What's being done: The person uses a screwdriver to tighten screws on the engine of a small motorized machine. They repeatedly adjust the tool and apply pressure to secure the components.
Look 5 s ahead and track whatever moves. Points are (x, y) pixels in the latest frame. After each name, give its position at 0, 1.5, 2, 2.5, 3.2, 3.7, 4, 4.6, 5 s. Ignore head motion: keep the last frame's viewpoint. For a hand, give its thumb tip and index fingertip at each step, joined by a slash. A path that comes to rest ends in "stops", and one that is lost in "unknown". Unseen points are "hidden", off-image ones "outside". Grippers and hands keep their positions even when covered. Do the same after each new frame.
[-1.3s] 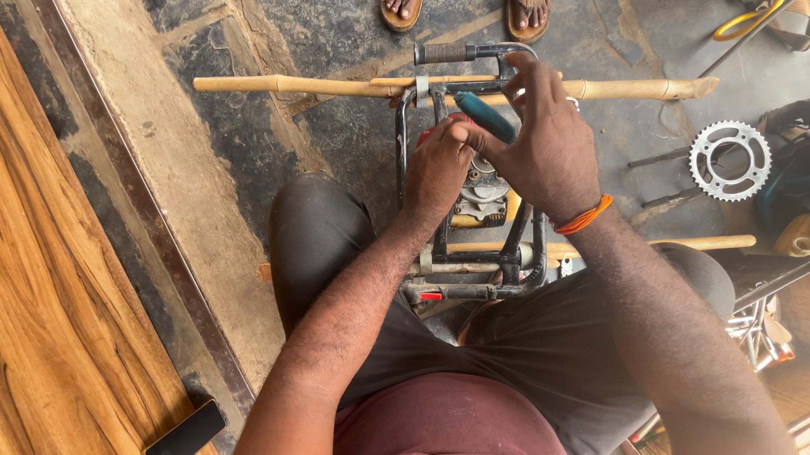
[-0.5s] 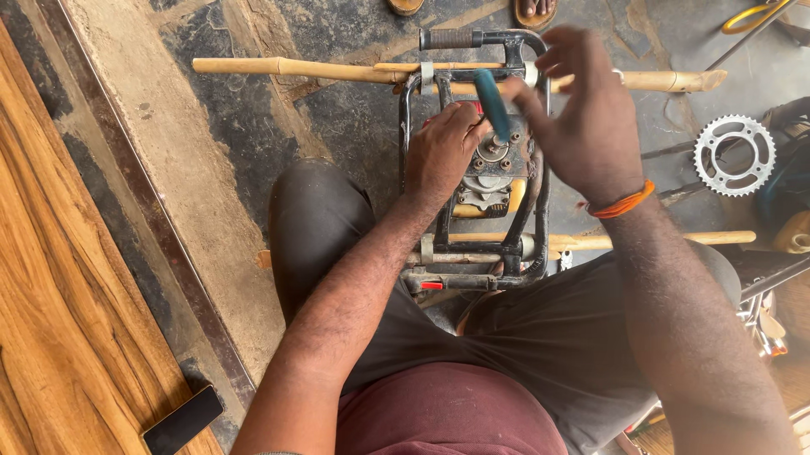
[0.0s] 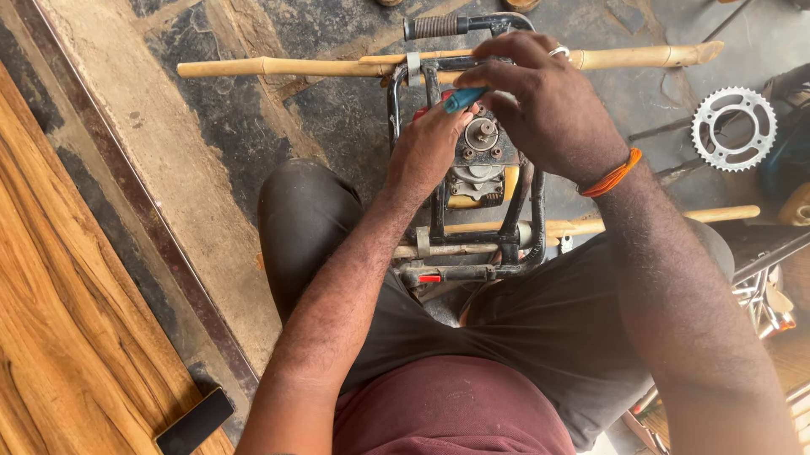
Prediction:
teal T-handle screwdriver: (473, 96) (462, 95) (498, 54) (505, 56) (491, 47) (483, 86) (483, 69) (523, 67) (525, 72)
left hand: (465, 121)/(466, 107) (465, 123)/(463, 116) (495, 105)/(489, 97) (500, 98)/(489, 95) (473, 187)/(480, 95) (473, 192)/(475, 102) (487, 176)/(476, 100) (483, 99)/(475, 117) (474, 97)/(494, 90)
right hand: (480, 107)/(467, 76) (463, 110)/(439, 65) (484, 71)/(492, 35) (491, 61)/(509, 36) (493, 56)/(512, 46) (472, 88)/(485, 59) (448, 84)/(485, 52) (474, 81)/(550, 47) (494, 96)/(525, 109)

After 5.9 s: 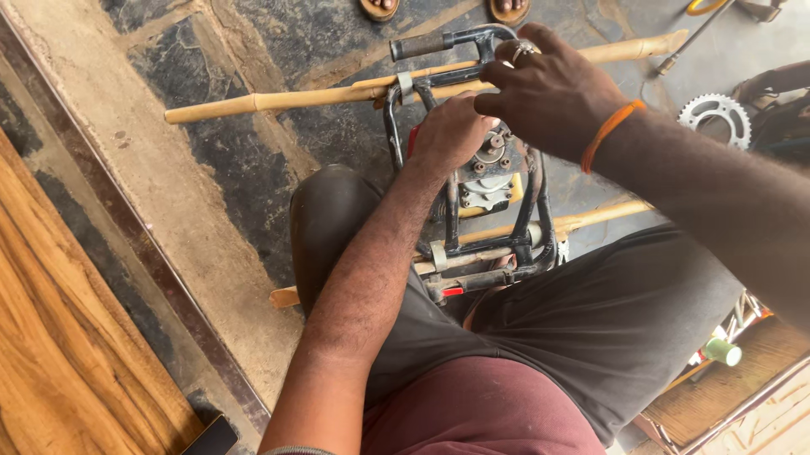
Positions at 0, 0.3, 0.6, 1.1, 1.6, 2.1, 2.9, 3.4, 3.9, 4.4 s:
teal T-handle screwdriver: (521, 82) (517, 81) (508, 87) (514, 72) (511, 83) (513, 83) (521, 94) (511, 99) (514, 87) (528, 85)
left hand: (498, 120)/(488, 111) (501, 106)/(495, 104) (508, 106)/(493, 110) (497, 107)/(499, 94) (508, 105)/(501, 102) (511, 108)/(504, 101) (505, 118)/(497, 106) (506, 116)/(492, 112) (504, 118)/(492, 119) (505, 115)/(489, 119)
right hand: (510, 105)/(480, 86) (510, 89)/(565, 64) (526, 84)/(504, 61) (497, 102)/(539, 43) (504, 85)/(527, 79) (519, 93)/(501, 70) (514, 86)/(498, 86) (517, 83)/(489, 79) (516, 91)/(494, 70) (503, 82)/(550, 49)

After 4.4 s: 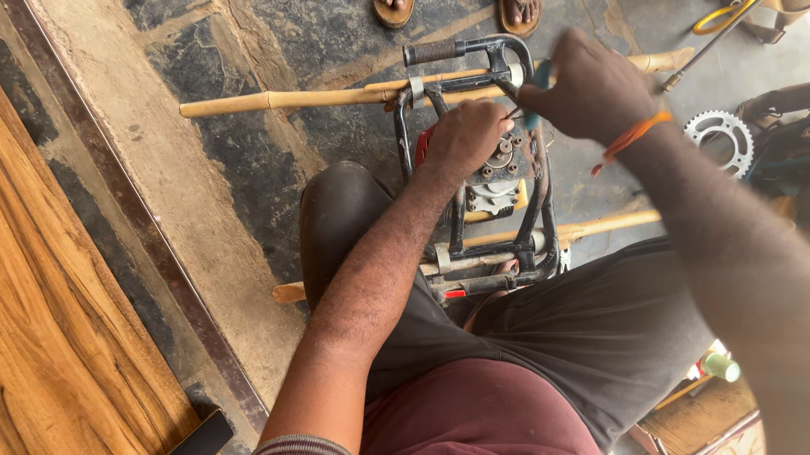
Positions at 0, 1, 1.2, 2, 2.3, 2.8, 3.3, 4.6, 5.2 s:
teal T-handle screwdriver: (537, 94) (512, 90) (522, 90) (519, 79) (527, 94) (507, 74) (515, 93) (510, 91) (512, 88)
left hand: (513, 123)/(497, 126) (491, 119)/(490, 116) (493, 126)/(490, 118) (490, 122)/(502, 106) (497, 131)/(489, 116) (489, 123)/(487, 122) (490, 126)/(486, 125) (493, 135)/(490, 124) (492, 136)/(494, 121)
right hand: (513, 90)/(560, 59) (543, 88)/(545, 69) (504, 99)/(533, 80) (520, 100)/(541, 57) (537, 102)/(520, 79) (502, 109)/(516, 90) (524, 79)/(553, 29) (541, 124)/(536, 75) (520, 114)/(533, 59)

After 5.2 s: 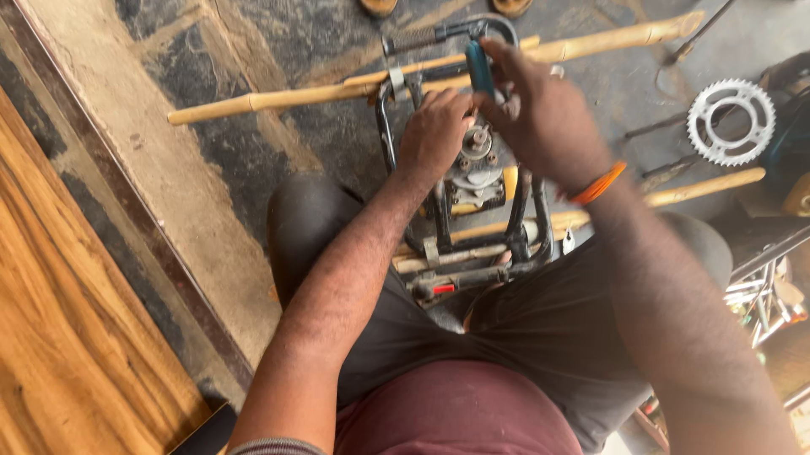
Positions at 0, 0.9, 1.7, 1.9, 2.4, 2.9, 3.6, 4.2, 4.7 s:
teal T-handle screwdriver: (480, 72) (482, 79) (482, 80) (484, 78) (481, 74) (562, 34) (559, 80) (516, 85) (512, 105)
left hand: (473, 124)/(473, 108) (472, 123)/(470, 109) (478, 120)/(465, 114) (473, 127)/(473, 115) (484, 115)/(469, 112) (475, 113)/(472, 112) (470, 119)/(467, 111) (478, 116)/(468, 105) (492, 114)/(493, 97)
right hand: (477, 102)/(484, 42) (493, 77)/(469, 74) (510, 94)/(472, 66) (501, 91)/(474, 36) (454, 121)/(489, 32) (543, 40)/(561, 7) (543, 81)/(562, 53) (515, 107)/(539, 80) (509, 116)/(503, 74)

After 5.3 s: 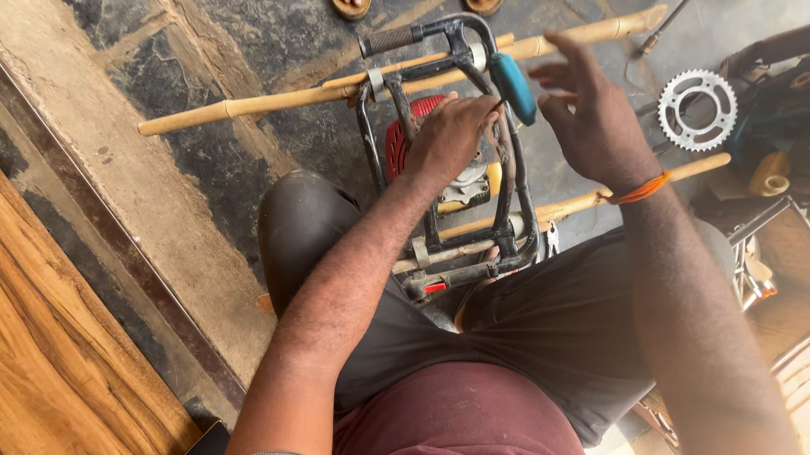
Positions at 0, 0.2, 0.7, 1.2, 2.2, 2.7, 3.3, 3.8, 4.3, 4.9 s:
teal T-handle screwdriver: (513, 88) (515, 87) (505, 94) (517, 77) (511, 92) (501, 90) (504, 91) (500, 98) (503, 96) (507, 88)
left hand: (491, 111)/(493, 109) (495, 111)/(496, 103) (484, 135)/(476, 118) stops
right hand: (549, 102)/(553, 45) (522, 116)/(535, 74) (519, 99)/(495, 74) (484, 101)/(535, 46) (519, 65)/(537, 41) (511, 96)/(502, 66) (511, 80)/(522, 47) (514, 98)/(491, 77) (504, 90)/(495, 78) (522, 65)/(514, 52)

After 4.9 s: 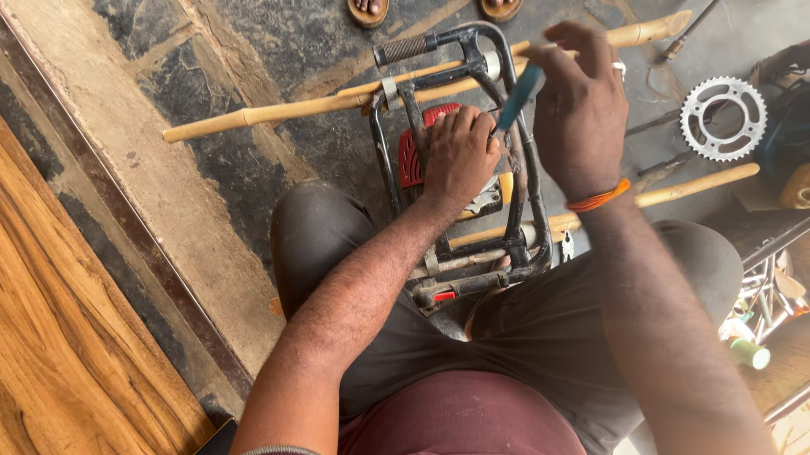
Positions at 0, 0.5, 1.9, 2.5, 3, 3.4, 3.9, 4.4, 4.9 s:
teal T-handle screwdriver: (519, 99) (522, 94) (515, 89) (510, 94) (531, 99) (520, 99) (529, 88) (534, 91) (520, 93)
right hand: (531, 78)/(523, 65) (537, 83)/(531, 62) (506, 110)/(522, 81) (565, 83)/(582, 58) (505, 120)/(513, 107) (495, 124)/(499, 105) (503, 114)/(506, 101) (504, 112)/(508, 101) (492, 115)/(496, 96)

